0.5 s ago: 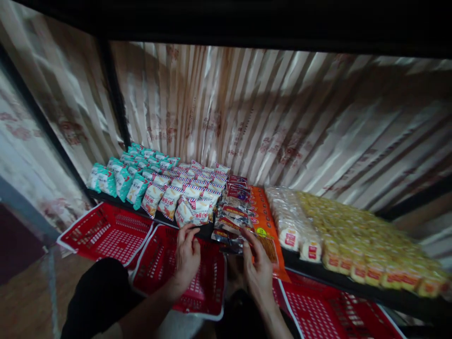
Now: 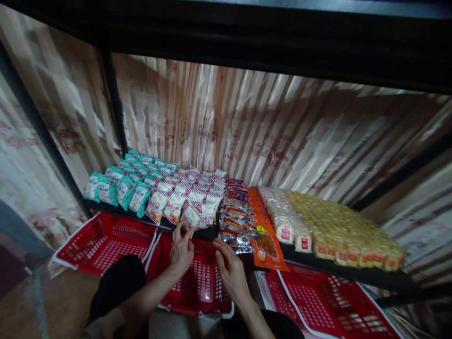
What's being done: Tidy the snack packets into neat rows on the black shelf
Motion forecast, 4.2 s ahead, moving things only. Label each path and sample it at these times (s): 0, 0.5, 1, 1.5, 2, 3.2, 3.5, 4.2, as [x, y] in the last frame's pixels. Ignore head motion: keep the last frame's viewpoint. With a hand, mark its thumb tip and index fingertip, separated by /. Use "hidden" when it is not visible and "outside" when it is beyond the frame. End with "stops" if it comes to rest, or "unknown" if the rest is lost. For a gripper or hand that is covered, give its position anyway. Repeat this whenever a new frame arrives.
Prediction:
left hand: [187, 242]/[195, 227] [186, 234]/[194, 220] [187, 228]/[193, 217] [186, 227]/[191, 215] [190, 225]/[193, 215] [192, 225]/[197, 216] [192, 229]/[198, 221] [189, 235]/[197, 221]
right hand: [218, 251]/[212, 243] [210, 221]/[206, 210] [208, 207]/[204, 200] [209, 206]/[208, 204] [212, 206]/[211, 205] [213, 206]/[211, 199] [209, 220]/[205, 212] [196, 250]/[191, 240]

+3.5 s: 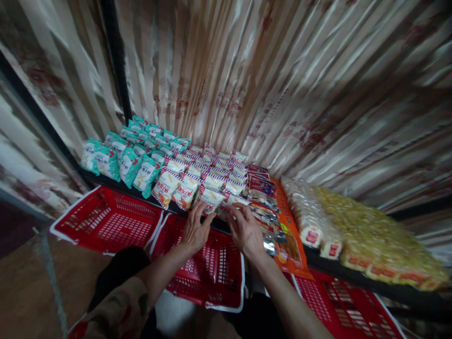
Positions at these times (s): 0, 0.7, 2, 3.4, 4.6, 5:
left hand: [207, 222]/[215, 213] [203, 228]/[214, 213] [157, 291]/[176, 284] [68, 289]/[86, 286] [147, 214]/[164, 203] [151, 212]/[168, 200]
right hand: [231, 217]/[226, 205] [211, 247]/[205, 234] outside/[191, 322] [118, 261]/[132, 243] [175, 207]/[178, 196] [176, 205]/[179, 197]

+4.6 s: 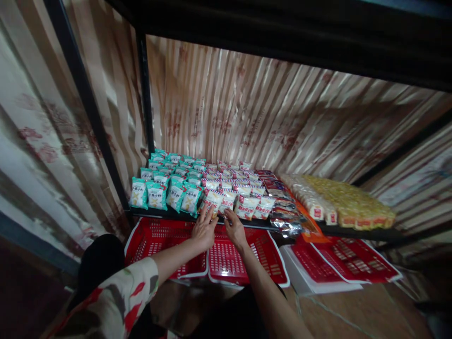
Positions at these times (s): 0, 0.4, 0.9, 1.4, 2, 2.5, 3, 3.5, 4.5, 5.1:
left hand: [211, 232]/[218, 219] [209, 230]/[217, 216] [205, 231]/[216, 217] [165, 225]/[173, 211] [149, 220]/[158, 204] [152, 216]/[160, 203] [166, 211]/[174, 199] [171, 208]/[176, 197] [169, 207]/[175, 196] [174, 214]/[180, 203]
right hand: [226, 220]/[223, 211] [226, 218]/[223, 211] [222, 221]/[218, 213] [195, 215]/[190, 208] [174, 213]/[171, 205] [178, 212]/[175, 204] [184, 201]/[186, 189] [188, 193]/[185, 181] [186, 197]/[188, 186] [188, 209]/[190, 199]

